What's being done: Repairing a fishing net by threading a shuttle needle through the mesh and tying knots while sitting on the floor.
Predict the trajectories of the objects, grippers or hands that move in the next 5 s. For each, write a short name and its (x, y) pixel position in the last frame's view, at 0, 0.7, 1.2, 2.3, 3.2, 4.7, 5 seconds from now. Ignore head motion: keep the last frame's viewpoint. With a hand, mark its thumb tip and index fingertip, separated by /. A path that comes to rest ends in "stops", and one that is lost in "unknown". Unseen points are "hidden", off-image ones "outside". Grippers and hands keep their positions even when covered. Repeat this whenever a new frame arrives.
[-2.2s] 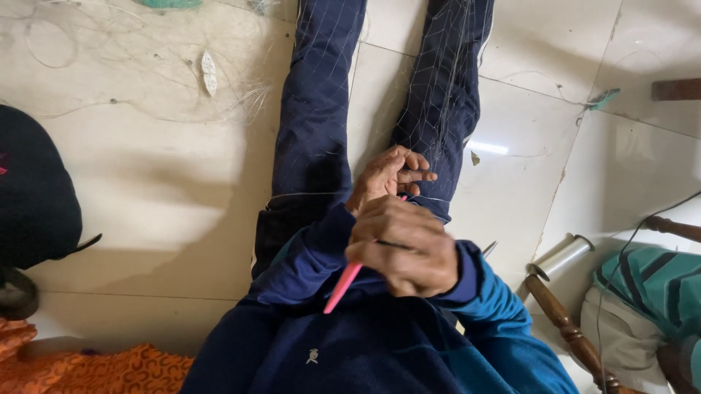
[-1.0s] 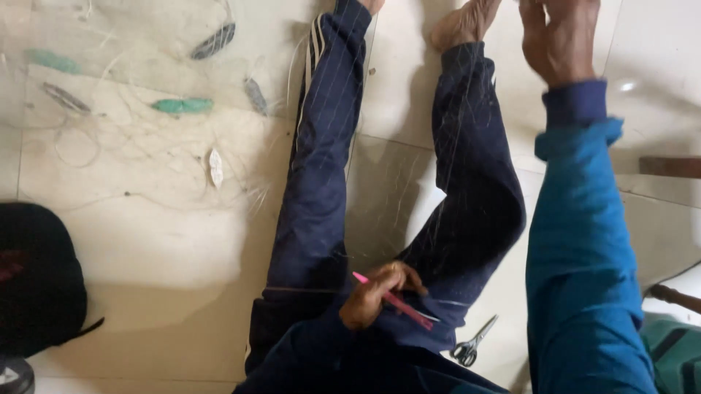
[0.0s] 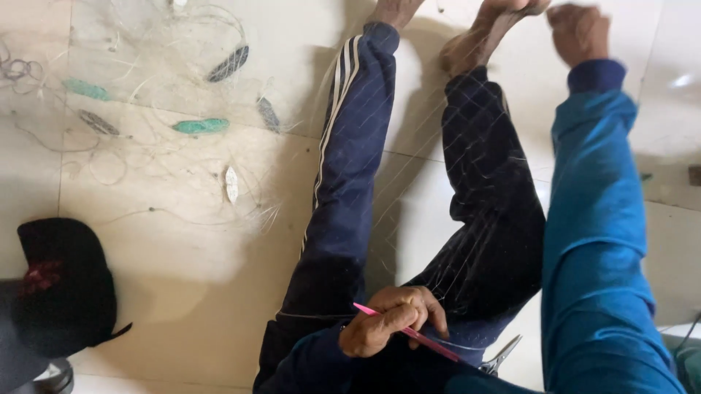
pink netting shuttle needle: (406, 332) (400, 299) (508, 320) (320, 390) (307, 382) (328, 369) (414, 274)
clear fishing net with floats: (460, 197) (432, 198) (419, 209) (424, 199) (420, 204) (396, 211) (398, 211)
left hand: (413, 309)/(410, 331) (400, 270)/(417, 263) (428, 277)/(433, 257) (410, 250)/(412, 238) (377, 253)/(381, 254) (368, 274)/(368, 271) (369, 272)/(372, 269)
right hand: (557, 8)/outside (432, 277)/(421, 261) (488, 315)/(492, 315) (325, 390)/(315, 384) (314, 384)/(300, 376) (335, 376)/(326, 367) (426, 283)/(412, 281)

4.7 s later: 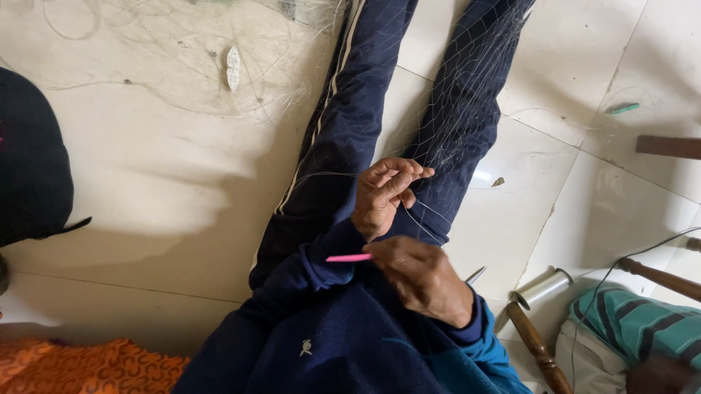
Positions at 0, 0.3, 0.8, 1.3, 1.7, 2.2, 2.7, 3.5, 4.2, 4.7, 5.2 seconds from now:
pink netting shuttle needle: (375, 256) (456, 181) (436, 175) (403, 246) (351, 293) (345, 291) (338, 285) (306, 270) (324, 270) (307, 263) (292, 253)
clear fishing net with floats: (460, 109) (457, 113) (459, 112) (453, 116) (450, 115) (449, 115) (447, 108) (449, 101) (446, 96) stops
left hand: (410, 176)/(411, 173) (409, 175)/(410, 174) (410, 185)/(413, 181) (409, 190)/(414, 186) (402, 187)/(409, 187) (398, 184)/(404, 182) (393, 180)/(396, 176) (413, 190)/(406, 179) (407, 185)/(400, 180) (409, 184)/(399, 176) (408, 174)/(398, 174)
right hand: (381, 263)/(372, 254) (466, 191)/(453, 188) (435, 176)/(435, 166) (407, 257)/(392, 235) (355, 291)/(347, 288) (347, 291)/(340, 286) (339, 285)/(334, 280) (306, 269)/(300, 266) (317, 271)/(316, 266) (302, 266)/(299, 260) (287, 254)/(281, 255)

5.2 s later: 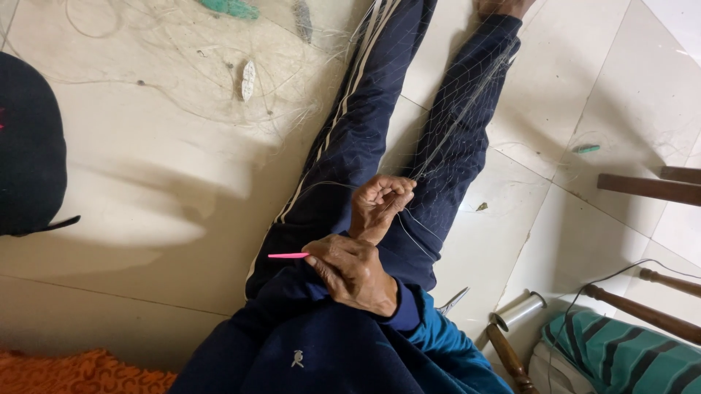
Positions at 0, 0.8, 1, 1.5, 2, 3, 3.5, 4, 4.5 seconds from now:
pink netting shuttle needle: (313, 255) (441, 179) (445, 195) (438, 194) (445, 195) (453, 332) (457, 332) (459, 333) (453, 331)
clear fishing net with floats: (451, 125) (445, 130) (450, 138) (458, 140) (464, 145) (473, 150) (478, 156) stops
left hand: (411, 193)/(401, 192) (400, 192)/(383, 193) (401, 192)/(383, 191) (408, 197)/(393, 192) (411, 199)/(399, 194) (426, 200)/(409, 190) (412, 198)/(415, 185) (419, 202)/(429, 187) (419, 201)/(436, 180)
right hand: (309, 256)/(303, 257) (453, 175)/(436, 175) (451, 192)/(440, 189) (437, 192)/(435, 189) (442, 197)/(436, 186) (453, 333)/(446, 333) (458, 333)/(450, 330) (458, 331)/(450, 329) (453, 329)/(444, 328)

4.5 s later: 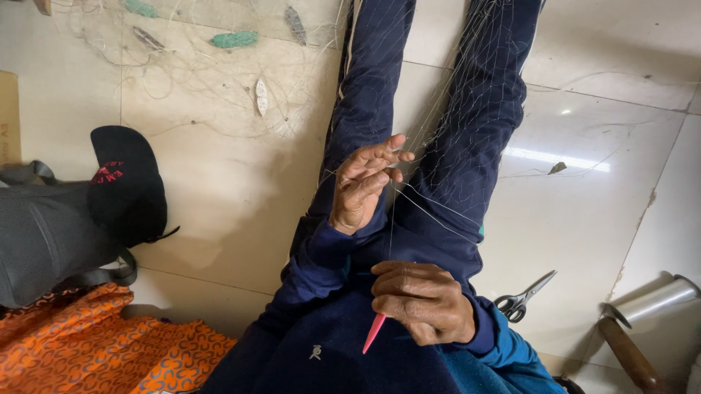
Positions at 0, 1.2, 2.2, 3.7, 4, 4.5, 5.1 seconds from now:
pink netting shuttle needle: (383, 313) (458, 101) (385, 201) (433, 242) (432, 246) (455, 294) (456, 283)
clear fishing net with floats: (447, 112) (439, 103) (449, 102) (441, 119) (442, 127) (491, 166) (472, 152)
left hand: (385, 179)/(389, 154) (381, 160)/(395, 135) (384, 162)/(395, 134) (358, 168)/(346, 152) (365, 169)/(348, 159) (390, 178)/(367, 167) (364, 170)/(350, 170)
right hand: (381, 311)/(376, 310) (454, 109)/(431, 111) (376, 222)/(374, 219) (428, 242)/(424, 235) (428, 246)/(420, 250) (448, 294)/(431, 288) (446, 283)/(431, 279)

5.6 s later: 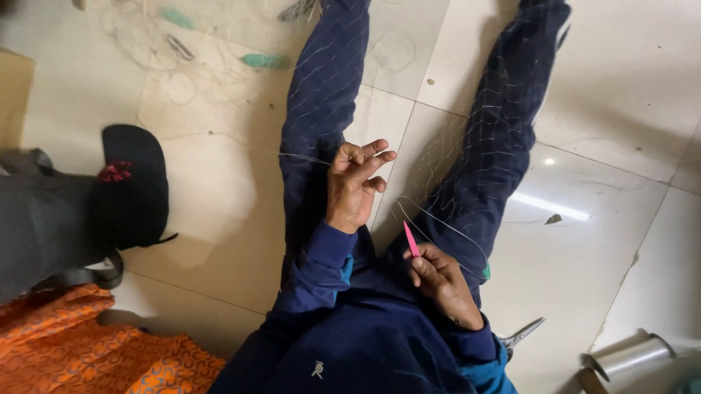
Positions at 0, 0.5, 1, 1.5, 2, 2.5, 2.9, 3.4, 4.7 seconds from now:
pink netting shuttle needle: (416, 254) (438, 259) (449, 262) (450, 252) (605, 281) (422, 338) (404, 342) (440, 362) (476, 303)
clear fishing net with floats: (449, 148) (448, 153) (460, 155) (459, 154) (464, 152) (464, 129) (455, 133) (441, 127) (452, 120)
left hand: (376, 155)/(357, 161) (383, 164)/(365, 172) (402, 156)/(383, 167) (411, 163)/(393, 172) (411, 181)/(395, 180) (425, 203)/(410, 196) (428, 213)/(419, 204) (420, 203)/(430, 182) (420, 189)/(434, 172)
right hand: (415, 255)/(404, 255) (432, 259)/(427, 269) (436, 258)/(435, 242) (447, 251)/(440, 262) (593, 274)/(563, 277) (420, 347)/(413, 357) (408, 353)/(389, 348) (440, 372)/(425, 360) (444, 291)/(427, 295)

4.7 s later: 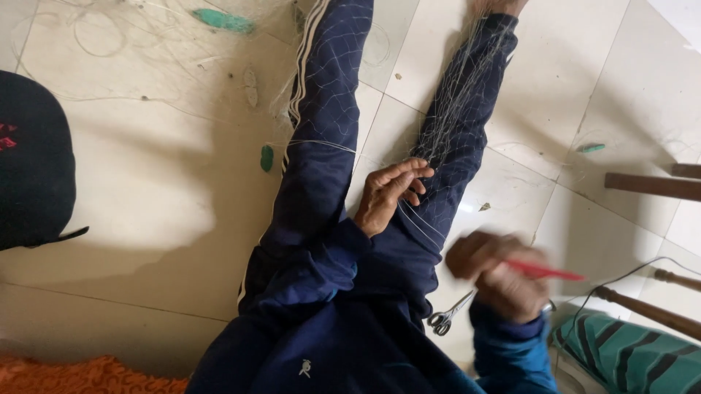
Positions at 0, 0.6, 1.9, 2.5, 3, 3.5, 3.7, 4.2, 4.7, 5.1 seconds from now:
pink netting shuttle needle: (520, 268) (468, 152) (606, 241) (434, 188) (473, 195) (447, 175) (471, 189) (470, 200) stops
clear fishing net with floats: (447, 115) (449, 116) (465, 135) (470, 141) (473, 145) (471, 142) (474, 139) (479, 143) (466, 142) (463, 141)
left hand: (411, 176)/(423, 162) (410, 176)/(424, 168) (415, 190)/(411, 175) (403, 187)/(396, 181) (395, 185)/(389, 180) (403, 192)/(397, 187) (396, 180)/(392, 180) (410, 162)/(411, 179) (409, 185)/(398, 177) (416, 180)/(400, 170)
right hand: (488, 261)/(469, 266) (481, 149)/(454, 149) (619, 247)/(618, 240) (445, 184)/(417, 186) (472, 181)/(465, 183) (457, 166)/(432, 158) (469, 175)/(462, 177) (466, 190)/(461, 195) (467, 190)/(460, 193) (467, 187)/(461, 189)

